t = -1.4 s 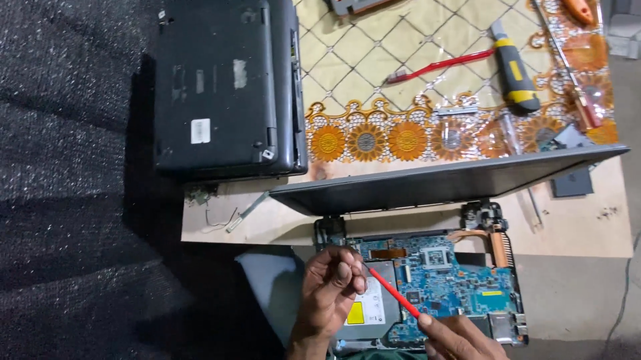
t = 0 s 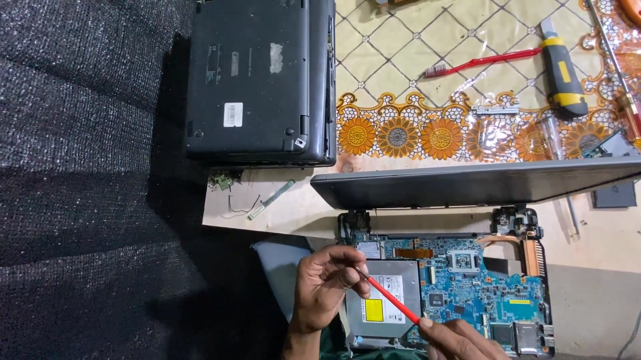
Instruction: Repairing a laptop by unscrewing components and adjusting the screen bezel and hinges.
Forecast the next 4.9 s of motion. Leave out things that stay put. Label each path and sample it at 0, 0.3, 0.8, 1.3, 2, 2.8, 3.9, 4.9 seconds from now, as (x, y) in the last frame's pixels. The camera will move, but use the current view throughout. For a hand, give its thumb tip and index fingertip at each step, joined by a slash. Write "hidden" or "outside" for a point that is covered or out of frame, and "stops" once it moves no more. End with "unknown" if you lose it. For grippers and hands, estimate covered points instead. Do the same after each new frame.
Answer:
red screwdriver: (411, 315) (410, 304) (364, 279) (341, 267) (337, 266) (337, 267) (340, 264) (343, 264)
open laptop with exposed blue motherboard: (461, 187) (461, 187) (434, 185) (424, 187) (420, 188) (419, 191) (415, 193) (413, 194)
tiny screw: (357, 269) (367, 249) (341, 195) (312, 186) stops
left hand: (356, 275)/(363, 261) (318, 244)/(323, 235) (304, 190)/(307, 166) (300, 191)/(298, 169) (298, 192)/(299, 174) (302, 196)/(300, 176) stops
right hand: (425, 356)/(418, 320) (420, 301)/(412, 326) (360, 311)/(375, 284) (338, 296)/(348, 273) (333, 295)/(344, 274) (334, 297)/(346, 272) (329, 297)/(349, 268) (335, 299)/(352, 268)

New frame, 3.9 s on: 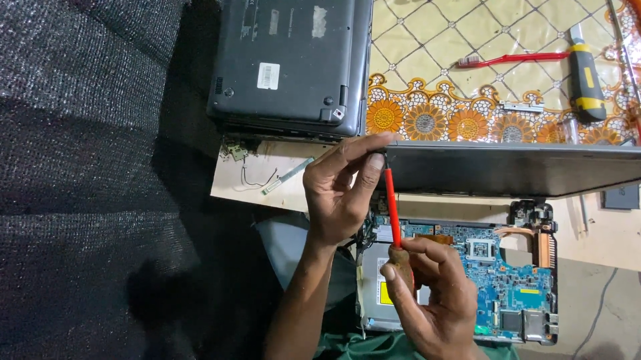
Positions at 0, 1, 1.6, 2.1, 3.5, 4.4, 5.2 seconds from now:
tiny screw: (386, 156) (382, 158) (379, 165) (374, 174) (383, 170) (385, 156) (384, 156)
left hand: (378, 161)/(388, 139) (377, 162)/(383, 136) (366, 168)/(388, 170) (368, 171)/(387, 175) (369, 171)/(389, 169) (380, 160)/(385, 138) (380, 163)/(383, 140)

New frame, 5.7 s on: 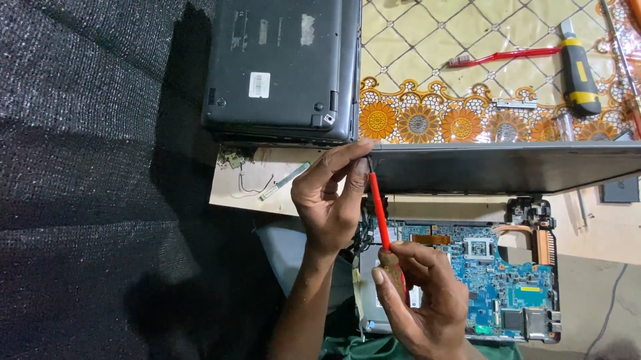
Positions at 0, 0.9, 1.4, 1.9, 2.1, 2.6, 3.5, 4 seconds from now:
red screwdriver: (385, 241) (387, 241) (388, 243) (386, 261) (384, 260) (383, 257) (373, 258) (374, 259)
right hand: (376, 276)/(395, 246) (380, 274)/(397, 245) (384, 277)/(397, 250) (401, 285)/(367, 263) (378, 290)/(376, 266) (386, 286)/(364, 259) (387, 277)/(341, 274) (386, 279)/(349, 275)

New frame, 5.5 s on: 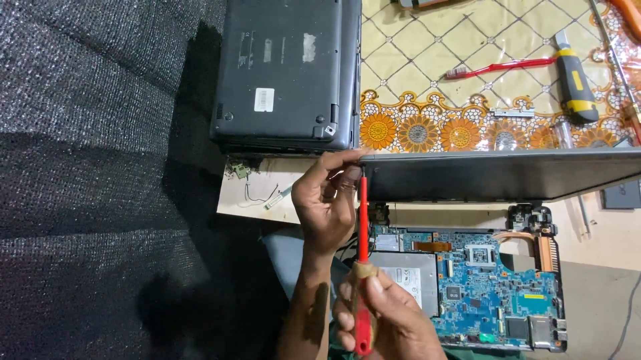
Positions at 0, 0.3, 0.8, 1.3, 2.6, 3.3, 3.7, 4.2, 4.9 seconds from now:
red screwdriver: (363, 258) (378, 258) (366, 255) (412, 264) outside outside outside (621, 222) (557, 289)
open laptop with exposed blue motherboard: (479, 178) (479, 179) (479, 177) (495, 177) (552, 197) (503, 179) (512, 177) (545, 175) (545, 175)
left hand: (355, 168)/(357, 150) (356, 167)/(362, 154) (356, 169)/(361, 155) (376, 177)/(374, 147) (445, 192)/(458, 190) outside outside outside (497, 273)/(500, 276)
right hand: (368, 284)/(358, 274) (390, 267)/(366, 283) (375, 270)/(361, 275) (420, 284)/(402, 287) outside outside (640, 247)/outside (611, 229)/(614, 224) (544, 283)/(533, 272)

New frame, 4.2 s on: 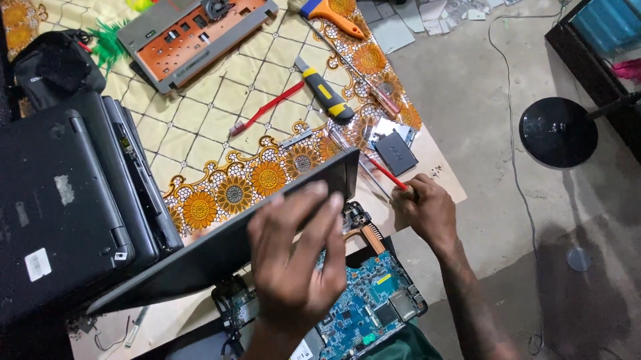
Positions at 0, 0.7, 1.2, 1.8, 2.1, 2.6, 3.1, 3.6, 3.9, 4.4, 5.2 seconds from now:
red screwdriver: (401, 185) (339, 298) (314, 317) (292, 325) (298, 326) (302, 330) (299, 325) (301, 324) (306, 319) (308, 320) (320, 320)
tiny screw: hidden hidden hidden (252, 315) (252, 321) (253, 323) (247, 316) (250, 313) (257, 306) (263, 306) (268, 295)
left hand: (339, 217)/(339, 198) (323, 292)/(331, 290) (304, 313)/(309, 311) (244, 314)/(250, 307) (247, 321)/(250, 313) (251, 321)/(251, 316) (243, 320)/(248, 312) (245, 315)/(251, 303) (250, 309)/(256, 296) (258, 307)/(262, 298) (236, 302)/(247, 289)
right hand: (397, 195)/(399, 188) (325, 300)/(322, 290) (296, 327)/(298, 317) (311, 344)/(290, 318) (320, 346)/(299, 318) (325, 351)/(304, 318) (322, 347)/(303, 314) (321, 346)/(305, 312) (326, 341)/(310, 308) (330, 340)/(313, 311) (331, 338)/(321, 306)

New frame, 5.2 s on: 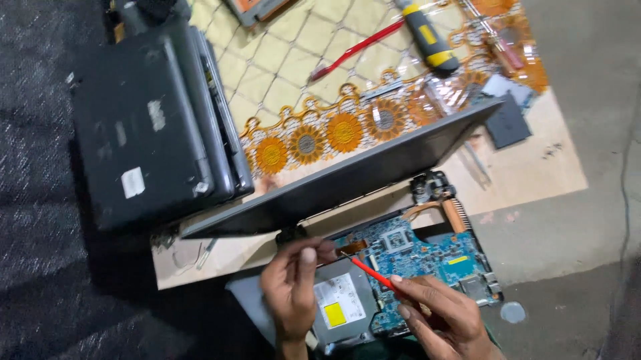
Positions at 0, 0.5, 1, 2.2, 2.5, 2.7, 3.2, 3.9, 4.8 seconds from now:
red screwdriver: (394, 287) (543, 236) (548, 198) (542, 201) (535, 206) (553, 205) (544, 210) (550, 212) (569, 208)
open laptop with exposed blue motherboard: (346, 184) (319, 196) (335, 193) (333, 196) (325, 194) stops
tiny screw: (340, 251) (508, 155) (504, 109) (504, 107) hidden hidden hidden hidden hidden
left hand: (314, 251)/(324, 241) (491, 128)/(546, 74) (486, 121)/(537, 84) (495, 117)/(537, 84) (485, 116)/(529, 87) (480, 119)/(527, 84) (486, 117)/(518, 93) (480, 123)/(514, 91) (483, 125)/(509, 90)
right hand: (403, 308)/(397, 274) (535, 269)/(553, 230) (552, 242)/(565, 199) (548, 241)/(552, 205) (528, 240)/(566, 218) (576, 235)/(591, 198) (563, 233)/(579, 203) (528, 234)/(581, 218) (567, 232)/(611, 207)

